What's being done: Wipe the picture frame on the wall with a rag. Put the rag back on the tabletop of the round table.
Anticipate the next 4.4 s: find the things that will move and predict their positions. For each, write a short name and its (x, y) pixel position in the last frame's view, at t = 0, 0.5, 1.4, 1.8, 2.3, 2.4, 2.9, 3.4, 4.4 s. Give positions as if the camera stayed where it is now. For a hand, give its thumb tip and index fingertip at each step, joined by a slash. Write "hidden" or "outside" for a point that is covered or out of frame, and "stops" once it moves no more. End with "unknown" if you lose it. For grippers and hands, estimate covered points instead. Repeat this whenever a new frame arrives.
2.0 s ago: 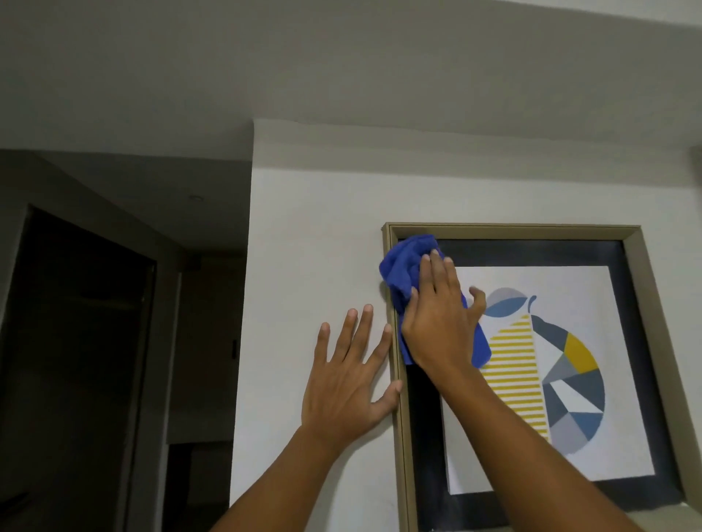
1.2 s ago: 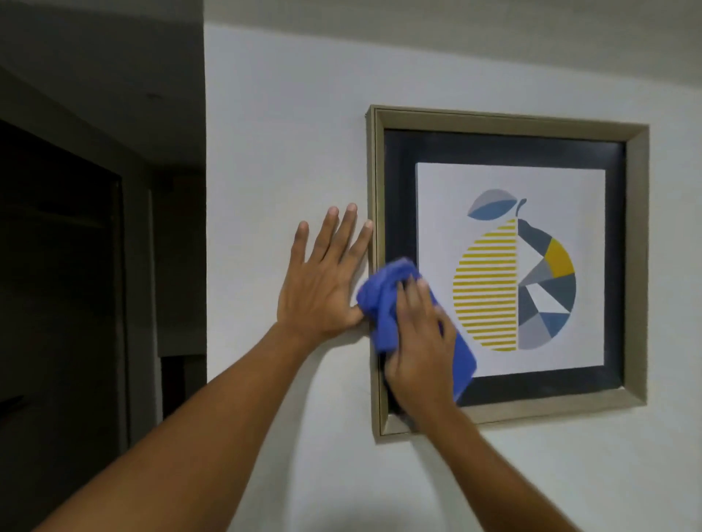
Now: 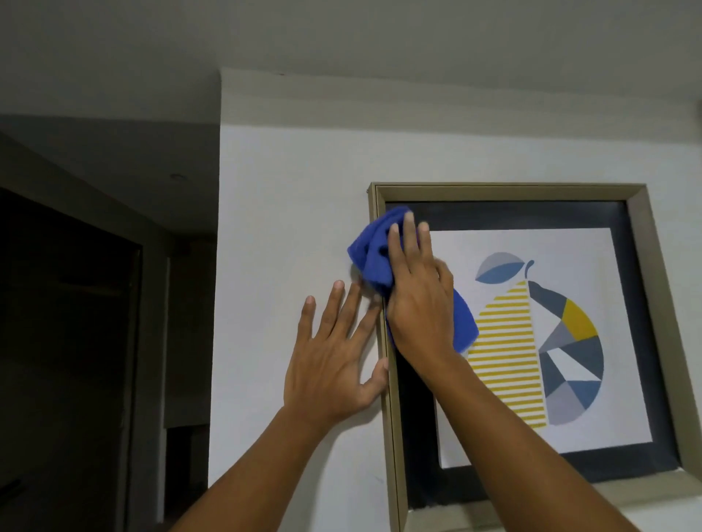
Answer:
blue rag: (404, 279) (418, 437) (425, 461) (404, 251) (424, 459) (415, 371) (413, 399) outside hidden
left hand: (382, 356)/(373, 292) (386, 357)/(372, 292) (380, 351)/(371, 298) (372, 350)/(368, 300) (375, 345)/(369, 295) (378, 351)/(373, 300) (379, 351)/(371, 295) (409, 383)/(396, 324) unknown
right hand: (396, 286)/(402, 236) (388, 423)/(412, 368) (412, 433)/(405, 391) (387, 245)/(402, 212) (409, 457)/(408, 405) (401, 361)/(404, 315) (402, 400)/(415, 349) outside/(490, 528) unknown

